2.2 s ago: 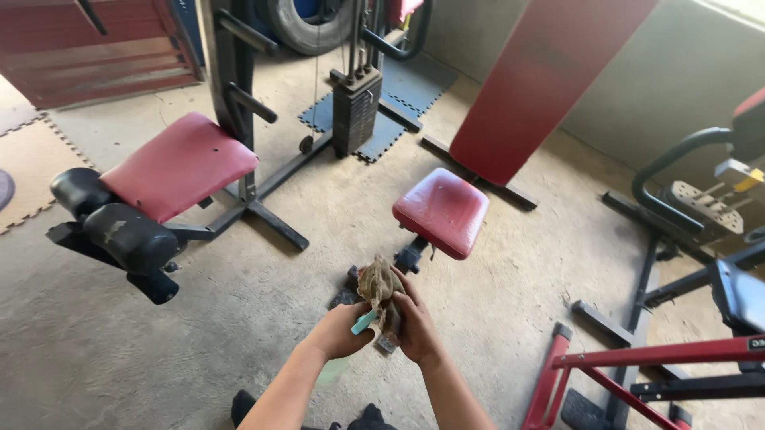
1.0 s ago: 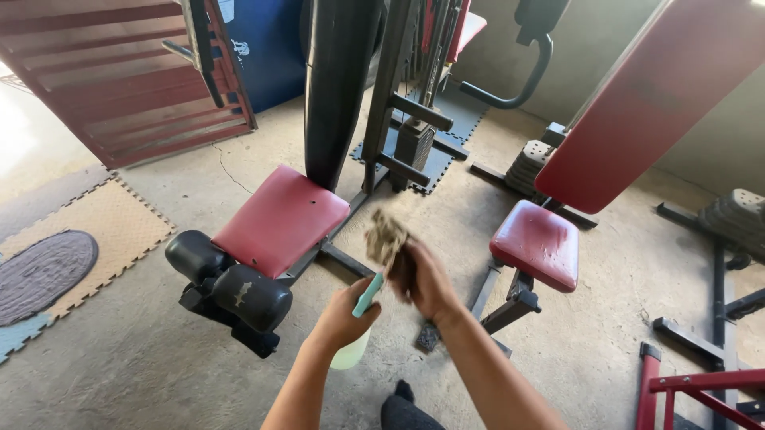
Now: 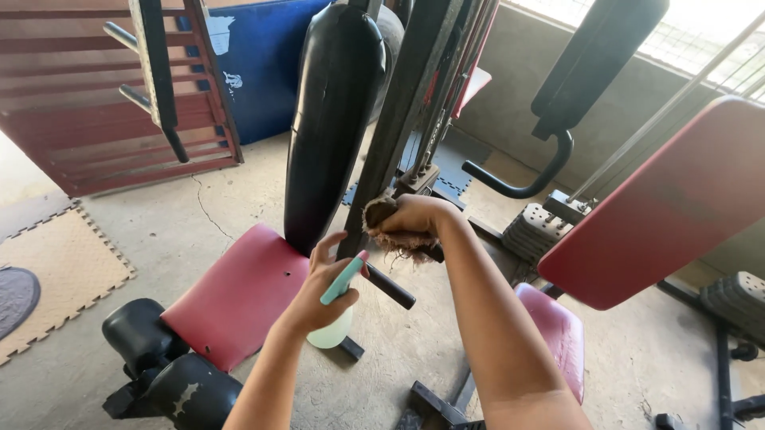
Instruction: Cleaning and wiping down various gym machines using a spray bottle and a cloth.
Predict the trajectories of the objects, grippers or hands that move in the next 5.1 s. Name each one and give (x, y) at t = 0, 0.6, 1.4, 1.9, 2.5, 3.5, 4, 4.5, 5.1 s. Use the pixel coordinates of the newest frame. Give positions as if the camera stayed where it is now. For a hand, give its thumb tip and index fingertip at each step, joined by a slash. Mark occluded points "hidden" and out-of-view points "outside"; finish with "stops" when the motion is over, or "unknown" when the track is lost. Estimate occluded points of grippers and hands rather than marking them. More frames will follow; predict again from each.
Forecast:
pale green spray bottle with teal trigger head: (335, 308) (335, 262) (338, 234) (341, 240) (350, 248) (306, 270) (276, 284) (278, 282) (297, 279)
brown frayed cleaning cloth: (394, 229) (405, 216) (395, 268) (388, 259) (392, 264) (381, 331) (356, 266) (349, 273) (370, 272)
left hand: (351, 293)/(362, 272) (361, 254)/(378, 243) (362, 228)/(375, 223) (370, 232)/(379, 226) (366, 239)/(376, 232) (319, 260)/(333, 249) (293, 278)/(311, 257) (295, 275)/(312, 260) (320, 271)/(332, 255)
right hand: (376, 232)/(385, 235) (402, 221)/(411, 220) (396, 293)/(402, 257) (382, 256)/(391, 250) (370, 272)/(384, 275) (370, 312)/(368, 307) (343, 251)/(348, 253) (332, 268)/(335, 268) (376, 261)/(378, 258)

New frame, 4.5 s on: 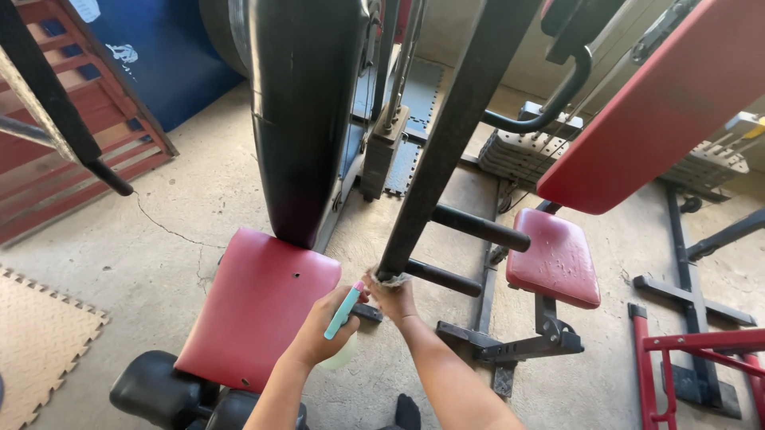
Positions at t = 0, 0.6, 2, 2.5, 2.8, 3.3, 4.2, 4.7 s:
pale green spray bottle with teal trigger head: (339, 336) (376, 336) (388, 242) (401, 198) (401, 206) (407, 228) (406, 222) (417, 238)
brown frayed cleaning cloth: (387, 281) (441, 289) (463, 67) outside outside (472, 119) outside (474, 84)
left hand: (354, 321)/(365, 296) (399, 317)/(403, 292) (399, 238)/(408, 200) (420, 181)/(396, 145) (418, 186)/(390, 162) (426, 205)/(398, 179) (424, 201)/(393, 180) (434, 204)/(403, 186)
right hand: (367, 282)/(369, 280) (451, 280)/(438, 268) (447, 106)/(450, 46) outside outside (438, 146)/(483, 109) outside (441, 130)/(479, 58)

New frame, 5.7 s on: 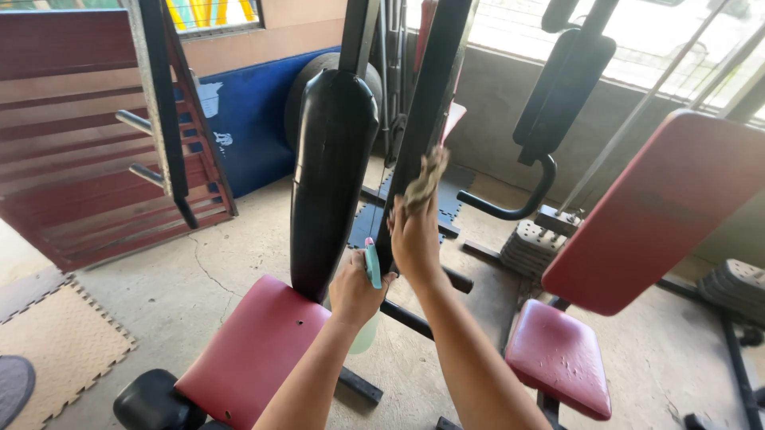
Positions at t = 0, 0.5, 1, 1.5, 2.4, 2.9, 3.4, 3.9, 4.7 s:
pale green spray bottle with teal trigger head: (367, 299) (338, 331) (323, 363) (321, 368) (310, 395) (327, 318) (367, 233) (362, 153) (293, 138)
brown frayed cleaning cloth: (423, 183) (426, 188) (395, 278) (373, 322) (362, 314) (371, 276) (432, 116) (445, 2) outside
left hand: (394, 274)/(366, 255) (346, 314)/(351, 283) (338, 345)/(343, 321) (333, 350)/(339, 325) (324, 388)/(334, 357) (345, 303)/(348, 273) (383, 204)/(383, 177) (384, 124)/(390, 102) (313, 106)/(324, 88)
right hand: (395, 199)/(416, 176) (401, 201)/(444, 177) (376, 301)/(369, 275) (383, 329)/(375, 317) (341, 334)/(369, 334) (380, 262)/(364, 263) (402, 166)/(416, 118) (424, 52)/outside outside

